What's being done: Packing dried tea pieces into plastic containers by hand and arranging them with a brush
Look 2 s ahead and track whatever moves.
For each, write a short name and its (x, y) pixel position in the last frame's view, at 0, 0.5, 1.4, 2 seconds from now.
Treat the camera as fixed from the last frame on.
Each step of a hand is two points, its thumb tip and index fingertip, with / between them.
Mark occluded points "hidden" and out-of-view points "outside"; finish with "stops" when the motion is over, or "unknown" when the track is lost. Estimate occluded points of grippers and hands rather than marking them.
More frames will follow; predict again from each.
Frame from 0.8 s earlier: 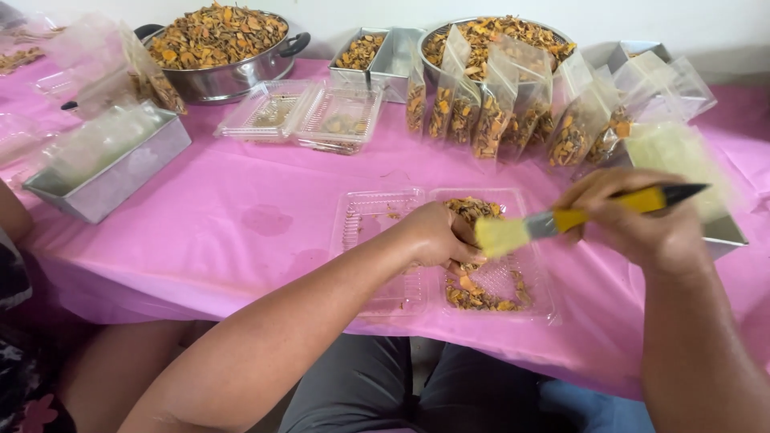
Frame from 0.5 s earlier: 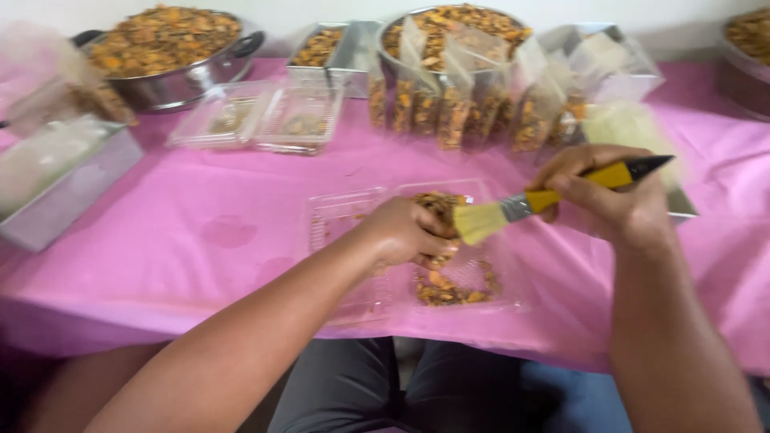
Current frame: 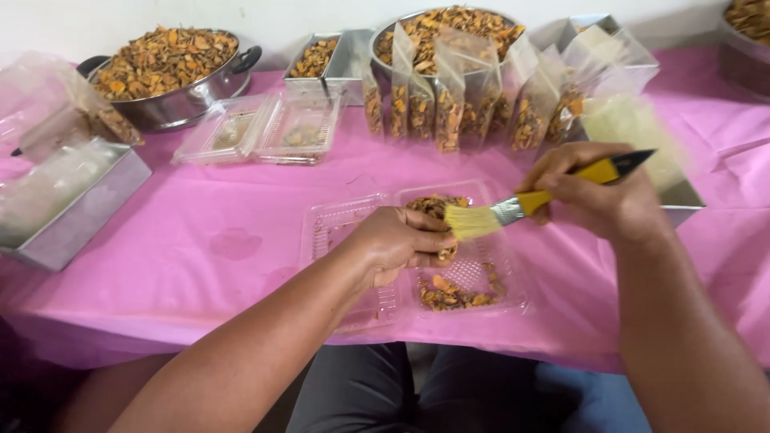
yellow-handled paintbrush: (543, 197) (539, 179) (544, 170) (552, 165)
small bunch of dried tea pieces: (445, 245) (433, 209) (434, 194) (439, 220)
left hand: (456, 240)/(448, 229) (436, 205)/(430, 197) (435, 194)/(435, 187) (446, 221)/(439, 210)
right hand: (537, 186)/(542, 192) (539, 166)/(538, 174) (559, 164)/(551, 167) (561, 155)/(556, 164)

